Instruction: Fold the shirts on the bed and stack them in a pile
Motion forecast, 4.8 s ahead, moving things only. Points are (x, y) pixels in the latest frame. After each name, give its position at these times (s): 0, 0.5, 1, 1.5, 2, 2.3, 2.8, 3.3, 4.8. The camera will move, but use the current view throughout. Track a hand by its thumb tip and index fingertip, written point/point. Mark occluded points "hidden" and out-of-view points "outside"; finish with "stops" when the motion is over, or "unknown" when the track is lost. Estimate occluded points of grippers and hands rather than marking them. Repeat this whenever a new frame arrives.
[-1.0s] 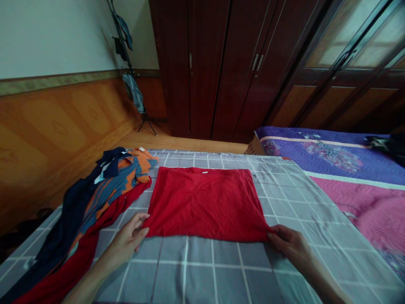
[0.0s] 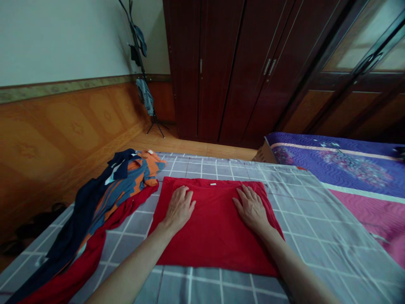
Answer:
left hand: (192, 200)/(193, 194) (192, 198)/(191, 201) (192, 198)/(192, 192) (193, 200)/(190, 187) stops
right hand: (236, 198)/(238, 189) (200, 183)/(199, 186) (196, 179)/(195, 181) (194, 181)/(194, 183) (206, 184)/(206, 186) (208, 186)/(208, 187) (213, 181)/(213, 181) (240, 186)/(239, 187) (200, 211)/(209, 193)

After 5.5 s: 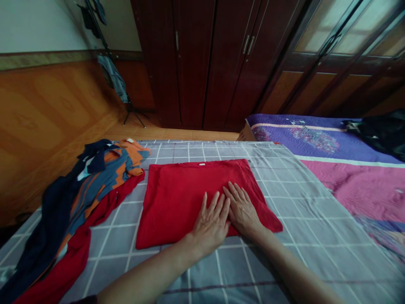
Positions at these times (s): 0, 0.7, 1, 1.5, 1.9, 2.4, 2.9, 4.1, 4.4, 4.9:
left hand: (229, 220)/(228, 197) (182, 226)/(177, 201) (179, 215)/(175, 192) (165, 188)/(158, 174) (168, 179)/(168, 167) (169, 199)/(172, 182) (172, 175)/(171, 162) (175, 184)/(171, 167) (178, 195)/(176, 174) (187, 173)/(181, 159)
right hand: (226, 203)/(223, 189) (236, 219)/(238, 197) (234, 216)/(237, 194) (212, 215)/(216, 192) (196, 227)/(194, 202) (150, 281)/(143, 238) (152, 282)/(144, 238) (155, 253)/(145, 239) (151, 256)/(143, 242) (152, 255)/(148, 246)

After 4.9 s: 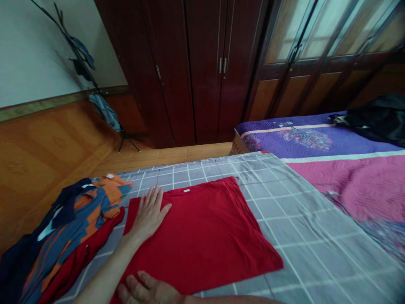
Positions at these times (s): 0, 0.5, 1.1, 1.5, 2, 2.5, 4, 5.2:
red shirt with white tag: (193, 236) (193, 236) (193, 236) (193, 236) (193, 236) (193, 236) (180, 239) (157, 240)
left hand: (169, 203)/(163, 188) (262, 301)/(267, 261) outside/(270, 266) outside/(272, 265) outside/(271, 265) outside/(269, 266) (142, 235)/(159, 224) (127, 230)/(134, 206)
right hand: outside (220, 282)/(210, 237) (217, 206)/(215, 187) (214, 231)/(209, 205) (209, 206)/(209, 188) (220, 197)/(225, 181) (235, 229)/(233, 219) outside/(102, 298)

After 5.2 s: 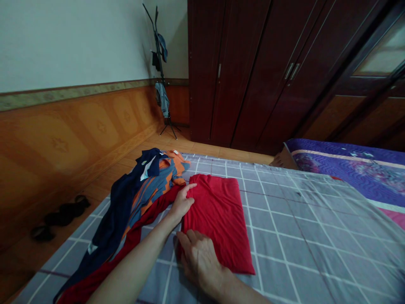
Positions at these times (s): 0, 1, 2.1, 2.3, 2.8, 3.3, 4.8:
red shirt with white tag: (215, 220) (212, 218) (216, 229) (214, 226) (216, 224) (215, 224) (216, 228)
left hand: (192, 201)/(198, 184) (193, 194)/(189, 181) (222, 210)/(208, 186) (213, 202)/(197, 184) (215, 207)/(203, 185) stops
right hand: (190, 255)/(178, 243) (223, 274)/(211, 255) (231, 187)/(230, 187) (231, 185)/(230, 186) (226, 189)/(225, 188) (229, 182)/(226, 182) (241, 183)/(240, 187)

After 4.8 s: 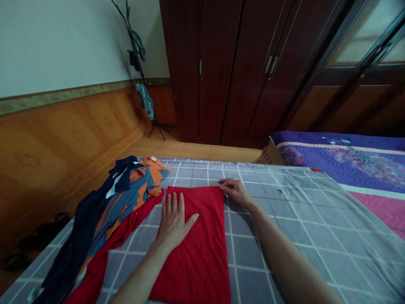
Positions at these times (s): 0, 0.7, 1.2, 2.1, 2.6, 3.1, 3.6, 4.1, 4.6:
left hand: (195, 214)/(181, 194) (194, 214)/(182, 194) (194, 214)/(181, 194) (196, 223)/(193, 199) (191, 227)/(186, 204) (173, 264)/(170, 234) outside outside/(240, 277) outside/(242, 293)
right hand: (221, 186)/(220, 190) (220, 188)/(225, 193) (218, 191)/(220, 195) (199, 210)/(198, 194) (202, 205)/(203, 189) (192, 217)/(193, 197) (192, 218)/(193, 198) unknown

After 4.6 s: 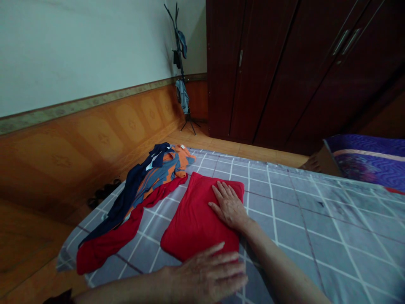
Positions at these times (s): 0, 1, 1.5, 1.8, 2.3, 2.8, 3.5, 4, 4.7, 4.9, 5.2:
left hand: outside/(246, 280) (195, 249)/(190, 215) (203, 213)/(204, 190) (200, 203)/(198, 184) (211, 191)/(207, 176) (238, 217)/(241, 196) (215, 189)/(212, 176) (218, 191)/(214, 177) (199, 242)/(203, 216) (216, 262)/(221, 230) (188, 236)/(191, 214)
right hand: (209, 203)/(213, 187) (209, 203)/(213, 187) (199, 224)/(201, 200) (204, 295)/(200, 245) (203, 299)/(199, 248) (206, 295)/(201, 248) (206, 298)/(201, 248) (206, 298)/(202, 248) (206, 280)/(202, 251) (208, 274)/(201, 252) (208, 275)/(200, 256)

